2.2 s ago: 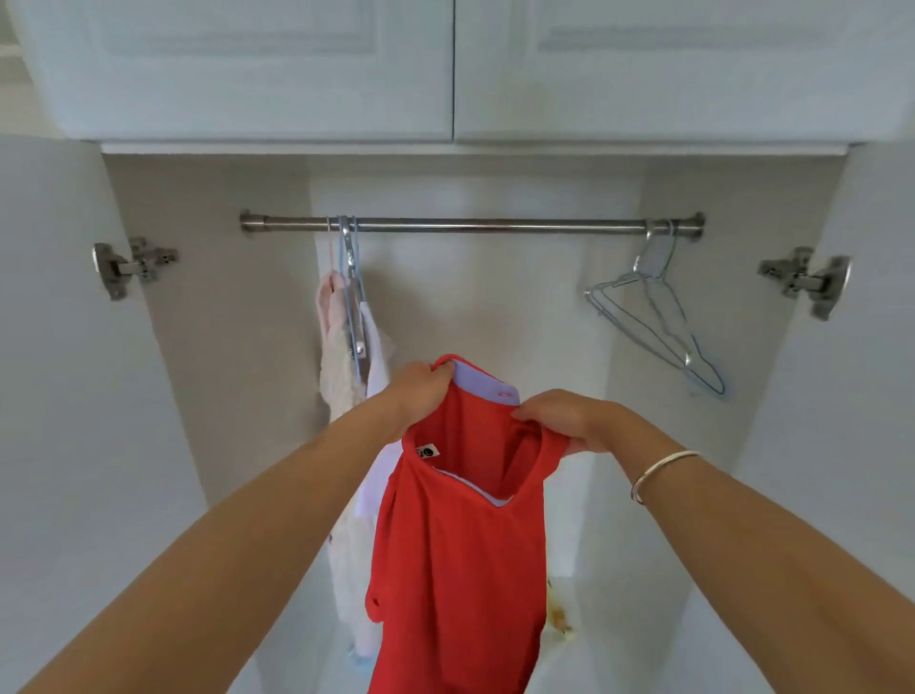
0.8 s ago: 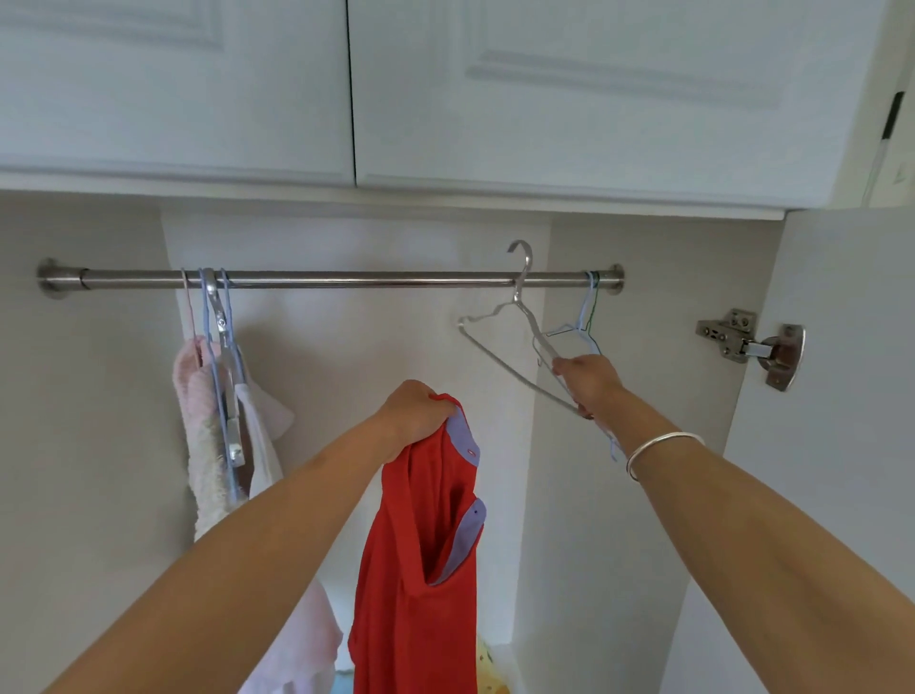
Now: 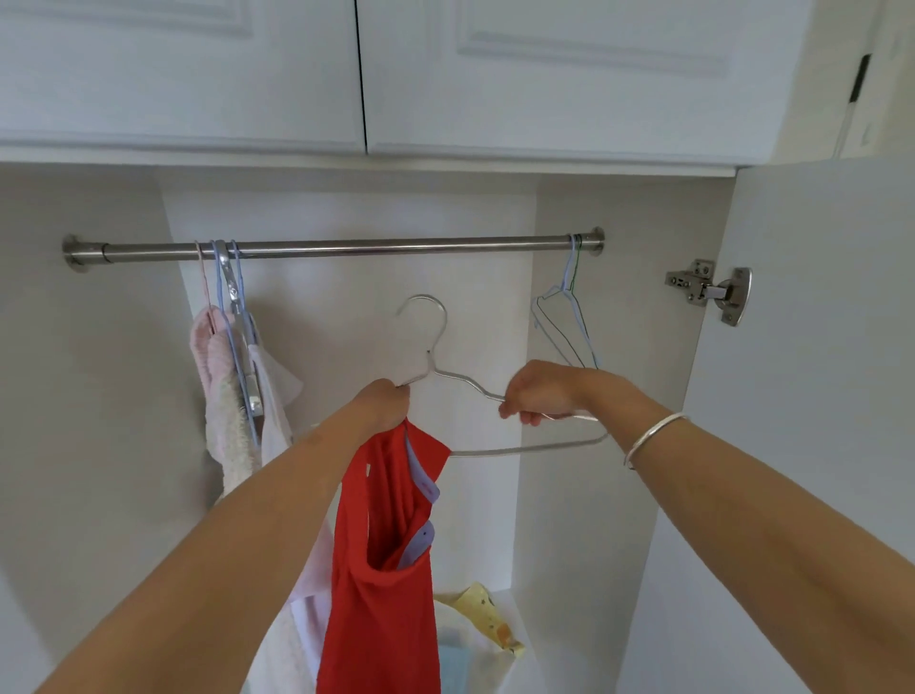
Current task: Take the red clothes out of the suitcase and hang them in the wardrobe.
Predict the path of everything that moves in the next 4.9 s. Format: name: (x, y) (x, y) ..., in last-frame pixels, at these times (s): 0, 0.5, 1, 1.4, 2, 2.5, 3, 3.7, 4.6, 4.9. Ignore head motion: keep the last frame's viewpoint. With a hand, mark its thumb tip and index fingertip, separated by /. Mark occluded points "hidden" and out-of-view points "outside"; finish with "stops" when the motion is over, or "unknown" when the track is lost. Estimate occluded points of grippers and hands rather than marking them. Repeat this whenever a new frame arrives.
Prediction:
red polo shirt: (383, 572) (401, 584) (355, 562) (401, 522) (467, 510) (433, 515) (452, 490) (442, 533) (413, 537) (398, 540)
silver metal hanger: (443, 401) (516, 415) (496, 443) (444, 438) (423, 404) (435, 390) (449, 359) (475, 368) (434, 372) (407, 368)
left hand: (401, 384)/(401, 404) (386, 441)/(382, 419) (368, 388)/(354, 404) (426, 403)/(430, 395) (400, 375)/(425, 361) (384, 423)/(389, 397) (388, 422)/(391, 424) (345, 382)/(353, 409) (396, 389)/(381, 412) (382, 370)/(359, 401)
right hand: (495, 407)/(507, 418) (522, 365)/(530, 378) (481, 379)/(485, 406) (449, 381)/(441, 383) (422, 366)/(408, 348) (429, 377)/(430, 347) (435, 360)/(446, 330) (459, 365)/(455, 353) (461, 345)/(443, 369) (496, 390)/(481, 388)

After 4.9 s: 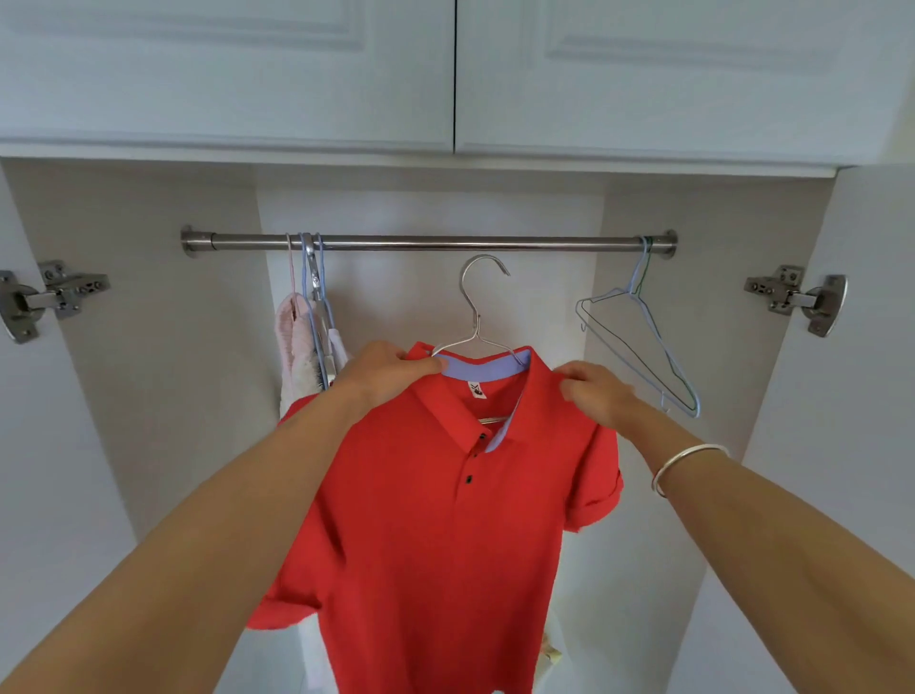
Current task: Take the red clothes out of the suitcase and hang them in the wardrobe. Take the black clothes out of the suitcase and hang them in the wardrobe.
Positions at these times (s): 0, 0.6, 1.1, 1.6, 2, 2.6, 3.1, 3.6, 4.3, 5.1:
red polo shirt: (443, 529) (464, 530) (461, 499) (408, 444) (395, 440) (335, 459) (352, 395) stops
silver metal hanger: (475, 358) (482, 356) (437, 317) (373, 269) (342, 273) (323, 288) (333, 286) stops
left hand: (450, 359)/(425, 387) (468, 366)/(452, 390) (451, 381)/(450, 375) (366, 325)/(382, 323) (345, 326)/(358, 323) (315, 340)/(304, 349) (185, 448)/(182, 455) unknown
right hand: (557, 387)/(542, 385) (490, 367)/(505, 350) (434, 345)/(423, 348) (365, 305)/(390, 305) (344, 311)/(334, 309) (305, 336)/(306, 342) (202, 443)/(201, 455) outside unknown

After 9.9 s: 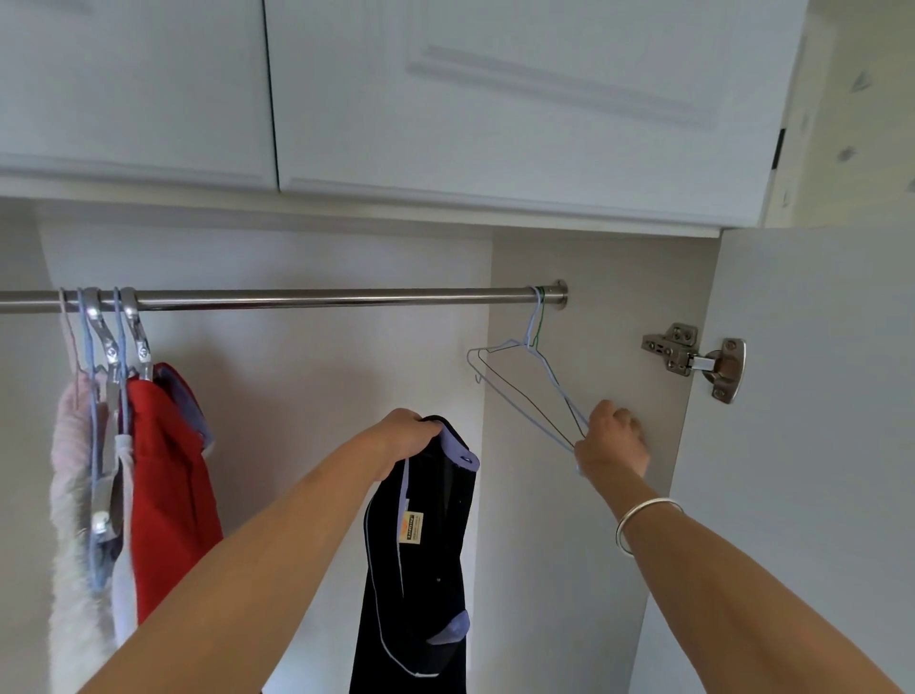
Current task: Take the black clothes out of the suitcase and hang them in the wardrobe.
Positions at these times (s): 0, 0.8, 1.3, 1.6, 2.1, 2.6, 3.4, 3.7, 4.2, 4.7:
black polo shirt with blue trim: (417, 565) (394, 572) (374, 594) (372, 612) (356, 643) (294, 642) (344, 615) (377, 596) (386, 548) (380, 595)
light blue hanger: (533, 384) (507, 371) (421, 423) (410, 442) (480, 470) (523, 459) (478, 463) (454, 469) (462, 451) (456, 457)
left hand: (435, 424)/(432, 441) (398, 416)/(392, 391) (403, 413)/(400, 382) (398, 427)/(383, 429) (369, 459)/(355, 460) (297, 448)/(290, 457) (341, 431)/(343, 444) (441, 380)/(446, 401) (412, 412)/(415, 416) (461, 410)/(448, 407)
right hand: (592, 451)/(603, 424) (524, 385)/(535, 403) (489, 421)/(526, 429) (440, 435)/(445, 435) (460, 413)/(457, 432) (518, 398)/(537, 418) (461, 406)/(480, 420) (425, 399)/(427, 431) (449, 400)/(444, 414) (451, 410)/(452, 411)

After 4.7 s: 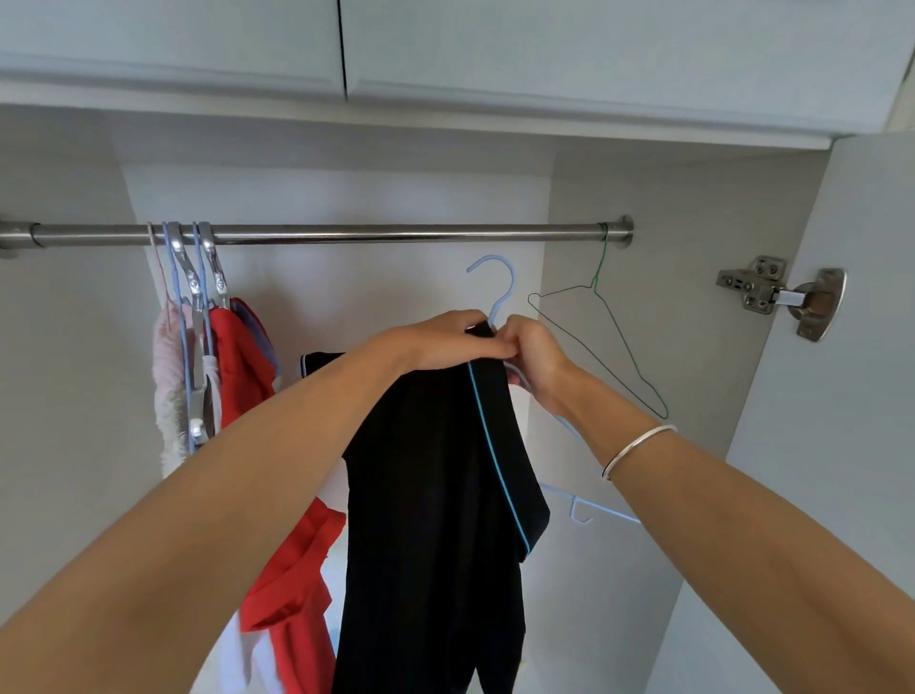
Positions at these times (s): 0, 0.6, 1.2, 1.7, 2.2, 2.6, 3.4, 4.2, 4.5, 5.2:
black polo shirt with blue trim: (436, 508) (422, 478) (398, 486) (416, 483) (443, 499) (447, 505) (492, 523) (493, 485) (482, 488) (484, 488)
light blue hanger: (508, 393) (464, 341) (411, 336) (465, 337) (442, 349) (468, 370) (464, 372) (499, 327) (490, 335) (487, 318)
left hand: (517, 342)/(503, 342) (460, 289)/(447, 310) (392, 294)/(385, 312) (457, 285)/(445, 307) (443, 319)/(424, 340) (473, 349)/(461, 357) (427, 331)/(434, 376) (435, 328)/(441, 322) (442, 325)/(437, 345) (435, 313)/(429, 341)
right hand: (506, 344)/(507, 344) (457, 402)/(459, 406) (552, 446)/(556, 455) (466, 450)/(462, 442) (573, 431)/(560, 405) (569, 391)/(554, 384) (521, 333)/(509, 365) (550, 328)/(541, 356) (526, 345)/(524, 371) (529, 342)/(520, 348)

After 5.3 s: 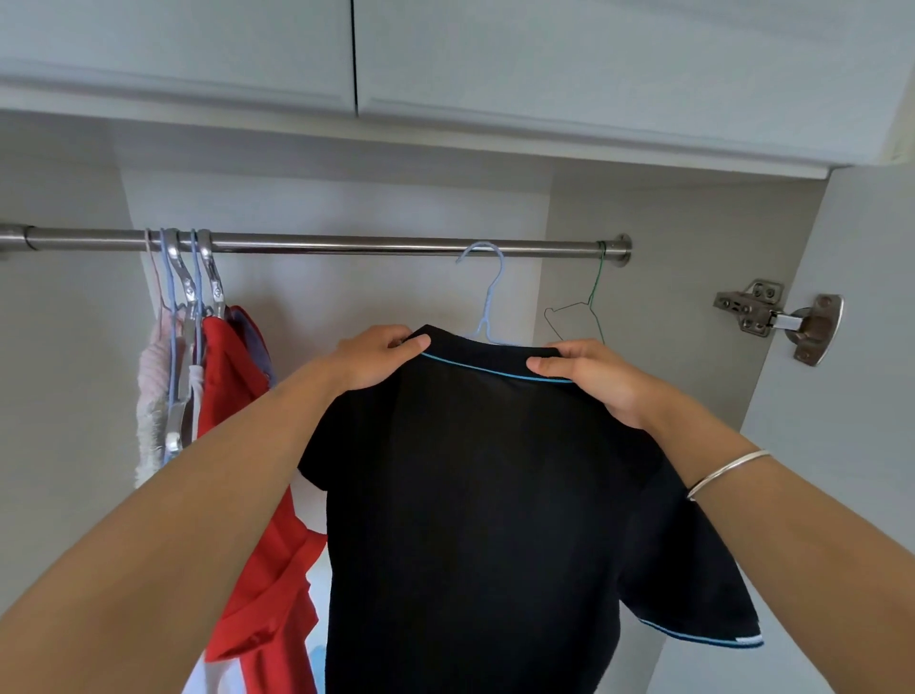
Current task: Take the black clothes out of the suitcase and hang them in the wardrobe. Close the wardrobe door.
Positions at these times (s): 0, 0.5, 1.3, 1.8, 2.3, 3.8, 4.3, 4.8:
black polo shirt with blue trim: (486, 515) (518, 525) (494, 513) (439, 499) (354, 466) (147, 559) hidden hidden
light blue hanger: (485, 335) (475, 340) (508, 320) (427, 307) (304, 276) (225, 303) (220, 345) (220, 345)
left hand: (427, 335)/(415, 364) (367, 390)/(374, 354) (325, 356)/(341, 364) (443, 317)/(441, 352) (346, 306)/(353, 318) (252, 368)/(272, 367) (122, 670)/(148, 655) unknown
right hand: (526, 365)/(516, 367) (506, 370)/(502, 370) (552, 348)/(543, 347) (443, 347)/(438, 347) (338, 324)/(311, 314) (238, 406)/(234, 379) (136, 685)/(119, 688) unknown

